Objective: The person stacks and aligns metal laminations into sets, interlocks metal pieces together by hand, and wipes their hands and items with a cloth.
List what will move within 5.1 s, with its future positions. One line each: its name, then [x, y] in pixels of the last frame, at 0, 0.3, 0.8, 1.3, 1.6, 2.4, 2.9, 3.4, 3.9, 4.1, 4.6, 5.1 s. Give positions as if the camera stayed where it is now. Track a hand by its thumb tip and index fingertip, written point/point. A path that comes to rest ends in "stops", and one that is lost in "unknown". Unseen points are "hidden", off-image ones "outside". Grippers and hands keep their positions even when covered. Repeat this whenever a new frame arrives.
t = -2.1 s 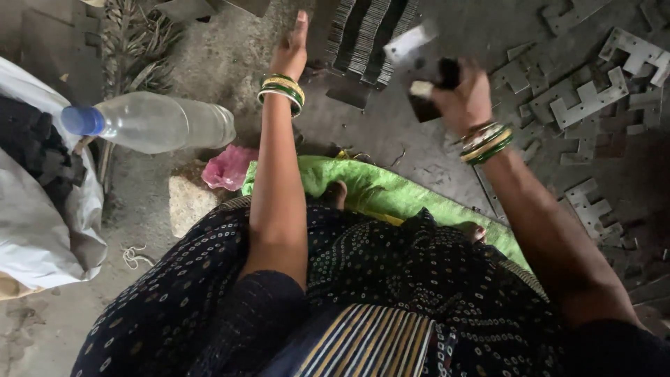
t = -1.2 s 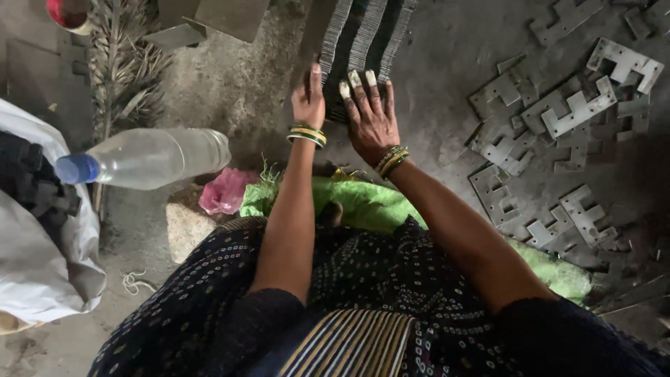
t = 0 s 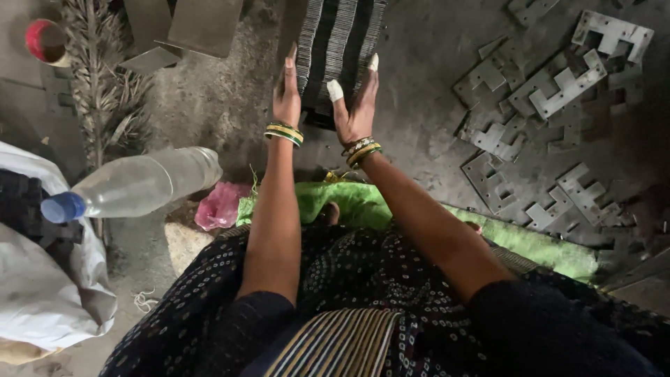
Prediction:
long stack of metal laminations: [337, 54] [337, 55] [485, 6] stops
bunch of E-shaped metal laminations: hidden hidden hidden hidden hidden [496, 174] [508, 162] [488, 132] [483, 138] stops
left hand: [290, 62]/[293, 45] [293, 64]/[290, 49] [296, 61]/[274, 61] [475, 72]/[467, 59] [515, 210]/[529, 204] [507, 166]/[510, 156] [529, 134]/[529, 145] [504, 100]/[501, 109] [499, 110]/[496, 108] [502, 111]/[494, 108] [483, 99]/[490, 107] [481, 92]/[489, 112]
right hand: [334, 85]/[375, 58] [337, 83]/[369, 60] [345, 88]/[379, 52] [625, 161]/[631, 132] [619, 236]/[645, 215] [607, 229]/[597, 208] [536, 205]/[569, 183] [526, 194]/[559, 174] [566, 172]/[582, 155] [542, 152]/[551, 131] [541, 155]/[556, 135] [605, 127]/[611, 98]

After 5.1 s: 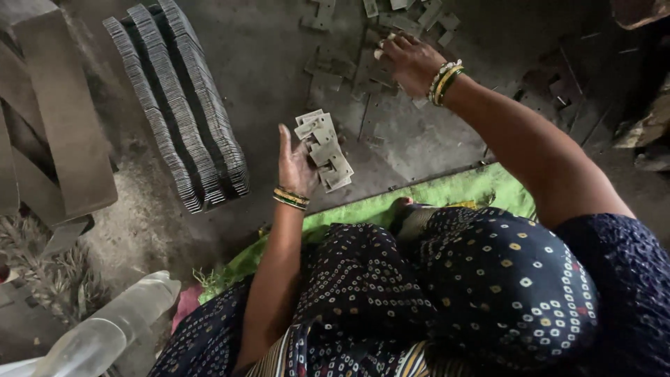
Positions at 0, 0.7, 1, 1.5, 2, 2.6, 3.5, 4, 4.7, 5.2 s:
bunch of E-shaped metal laminations: [326, 150] [331, 152] [326, 149] [331, 135] [328, 135] [331, 144] [318, 140] stops
left hand: [280, 130]/[319, 127] [298, 127]/[316, 126] [291, 125]/[330, 126] [300, 123]/[314, 118] [301, 123]/[319, 116] [285, 129]/[315, 121] [287, 129]/[305, 123] [272, 131]/[302, 118] [276, 133]/[301, 126] [277, 129]/[316, 123]
right hand: [400, 73]/[382, 55] [381, 79]/[356, 64] [399, 66]/[380, 54] [397, 57]/[407, 35] [381, 97]/[388, 88] [408, 100]/[431, 64] [408, 111]/[407, 108] [347, 80]/[321, 70] [376, 115]/[372, 101] [416, 115]/[434, 88]

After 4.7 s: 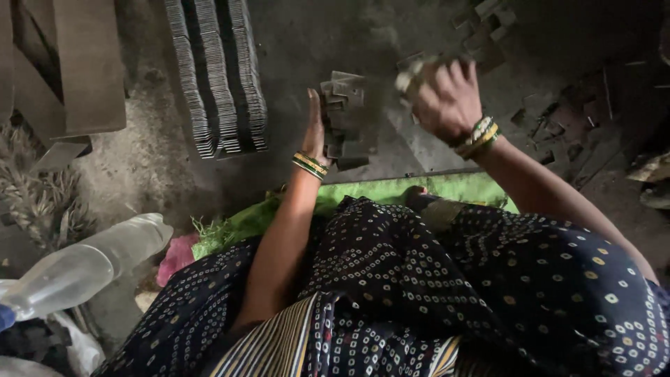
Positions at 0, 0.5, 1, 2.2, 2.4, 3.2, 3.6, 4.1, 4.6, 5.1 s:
bunch of E-shaped metal laminations: [348, 118] [349, 117] [369, 119] [359, 114] [365, 117] [376, 119] [372, 121] [398, 119] [403, 129] [400, 114]
left hand: [308, 95]/[331, 93] [313, 90]/[350, 93] [338, 99]/[348, 89] [326, 84]/[366, 94] [332, 89]/[358, 90] [352, 97]/[356, 95] [370, 108]/[381, 108] [386, 131]/[387, 116] [388, 133]/[387, 111] [356, 95]/[362, 75]
right hand: [419, 97]/[419, 82] [451, 107]/[477, 82] [461, 109]/[467, 88] [474, 121]/[482, 95] [448, 125]/[468, 93] [437, 143]/[461, 113] [489, 115]/[490, 105] [427, 136]/[462, 93] [407, 143]/[411, 113] [406, 131]/[426, 92]

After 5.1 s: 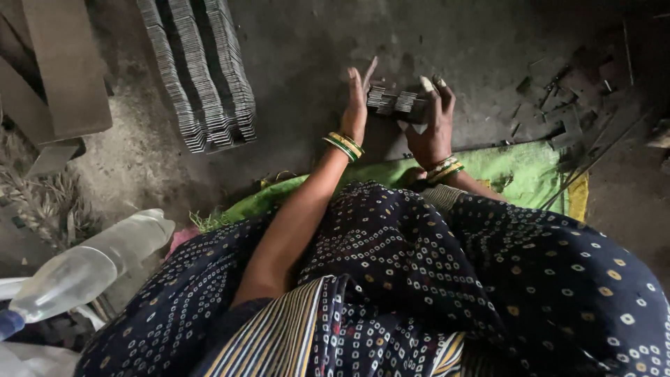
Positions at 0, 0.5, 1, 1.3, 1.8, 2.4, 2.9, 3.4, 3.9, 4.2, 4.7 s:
long stack of metal laminations: [199, 71] [199, 71] [199, 71] [199, 71] [199, 71] [94, 156] [143, 132] [164, 130] [164, 138] [170, 134] [185, 130]
bunch of E-shaped metal laminations: [396, 104] [393, 106] [369, 105] [367, 112] [231, 148] [198, 153] hidden hidden hidden hidden hidden
E-shaped metal lamination: hidden hidden hidden hidden hidden hidden hidden [158, 125] [160, 124] [176, 127] [195, 104]
left hand: [350, 84]/[357, 62] [365, 87]/[356, 60] [166, 165]/[153, 141] [163, 151]/[157, 140] [169, 142]/[164, 130] [179, 154]/[169, 142] [181, 145]/[176, 135] [190, 140]/[184, 133] [190, 141]/[177, 134] [180, 154]/[179, 137] [189, 146]/[183, 137]
right hand: [402, 122]/[423, 80] [393, 126]/[403, 93] [377, 124]/[385, 96] [364, 132]/[372, 112] [239, 170]/[246, 131] [198, 172]/[185, 137] [195, 140]/[184, 128] [196, 139]/[174, 118] [195, 147]/[181, 132] [216, 154]/[202, 132] [224, 120]/[215, 96]

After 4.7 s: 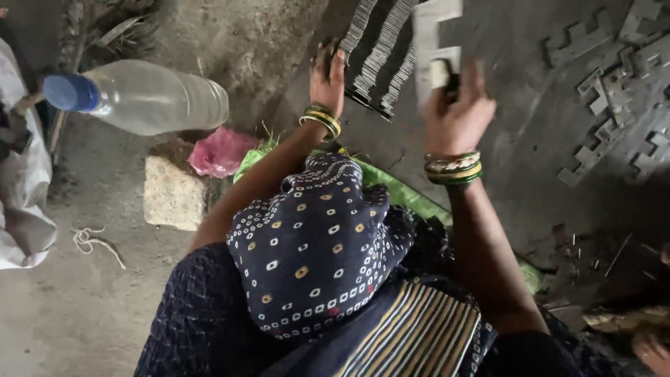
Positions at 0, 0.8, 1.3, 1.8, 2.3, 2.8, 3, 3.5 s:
long stack of metal laminations: [385, 52] [429, 42] [463, 19] [450, 38] [451, 27] [453, 42] [456, 40] [440, 60]
left hand: [339, 55]/[335, 41] [335, 87]/[332, 74] [348, 95]/[340, 84] [351, 98]/[346, 80] [350, 97]/[344, 74] [358, 88]/[353, 63] stops
right hand: [442, 86]/[459, 63] [372, 117]/[380, 78] [376, 117]/[382, 81] [369, 123]/[378, 91] [369, 123]/[377, 91] [374, 108]/[393, 80] [375, 113]/[390, 85] [416, 119]/[446, 89]

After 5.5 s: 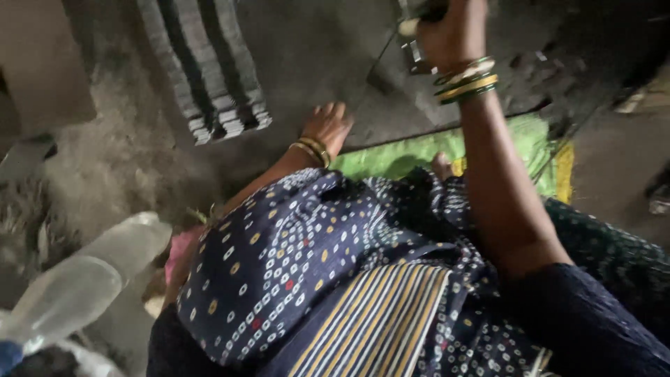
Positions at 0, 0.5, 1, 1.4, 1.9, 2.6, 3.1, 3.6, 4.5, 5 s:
long stack of metal laminations: [204, 65] [204, 65] [204, 65] [204, 65] [204, 65] [204, 65] [204, 65] [204, 65] [203, 87] [217, 85]
E-shaped metal lamination: hidden [349, 109] [326, 82] [312, 77] [307, 82] [313, 67] [292, 85] [183, 117] hidden hidden
E-shaped metal lamination: hidden hidden [393, 88] [386, 92] [392, 92] [372, 49] [313, 59] [250, 103] hidden hidden
left hand: [340, 133]/[345, 125] [321, 116]/[330, 113] [271, 63]/[307, 51] [301, 75]/[312, 73] [293, 79]/[304, 70] [286, 60]/[304, 53] [296, 85]/[288, 65] [182, 124]/[178, 104] [187, 130]/[166, 111] [199, 125]/[183, 105]
right hand: [427, 16]/[430, 5] [421, 21]/[425, 12] [397, 40]/[394, 20] [415, 94]/[396, 78] [411, 101]/[403, 71] [393, 37]/[392, 6] [319, 69]/[306, 40] [275, 101]/[269, 85] [245, 141]/[216, 120] [253, 148]/[230, 118]

